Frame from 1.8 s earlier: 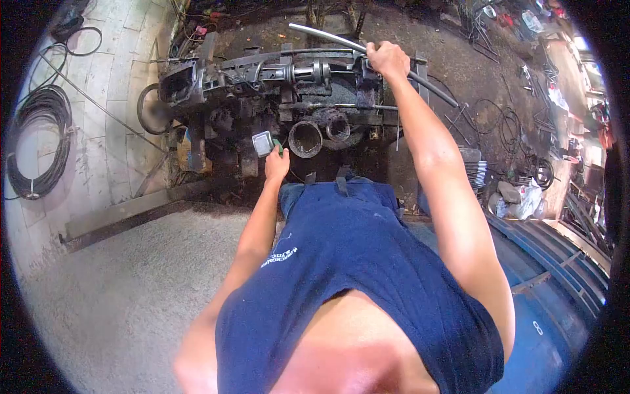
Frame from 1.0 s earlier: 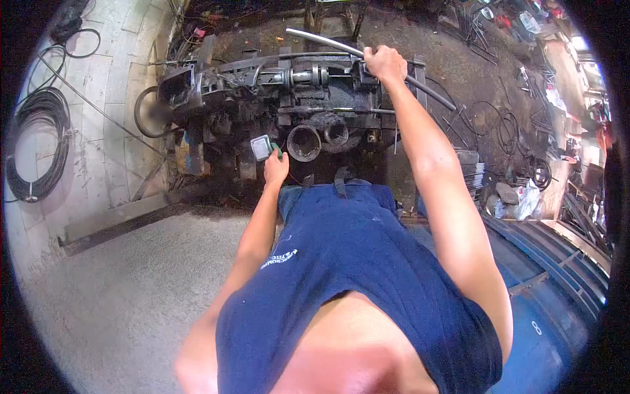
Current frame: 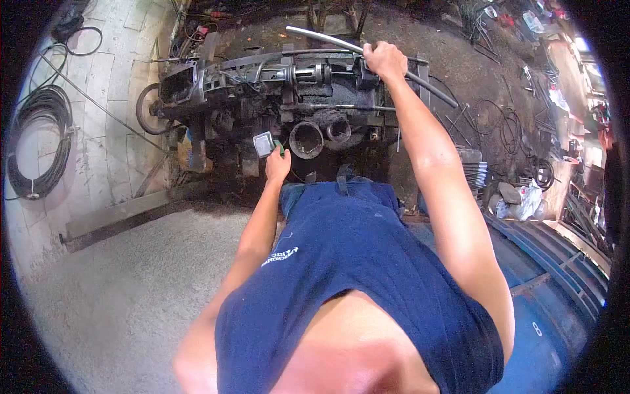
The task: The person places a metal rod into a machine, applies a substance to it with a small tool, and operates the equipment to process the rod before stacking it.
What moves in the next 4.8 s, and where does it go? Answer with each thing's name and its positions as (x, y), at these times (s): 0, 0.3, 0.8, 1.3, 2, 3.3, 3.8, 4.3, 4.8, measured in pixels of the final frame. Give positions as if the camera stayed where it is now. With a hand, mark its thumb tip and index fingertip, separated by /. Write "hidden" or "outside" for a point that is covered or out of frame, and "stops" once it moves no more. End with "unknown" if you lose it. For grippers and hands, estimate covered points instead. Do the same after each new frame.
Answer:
left hand: (287, 150)/(279, 145) (287, 149)/(279, 145) (287, 150)/(279, 145) (288, 150)/(278, 146) (283, 149)/(286, 153) (283, 151)/(286, 155) (284, 151)/(286, 154) (284, 153)/(287, 157) (291, 160)/(293, 164)

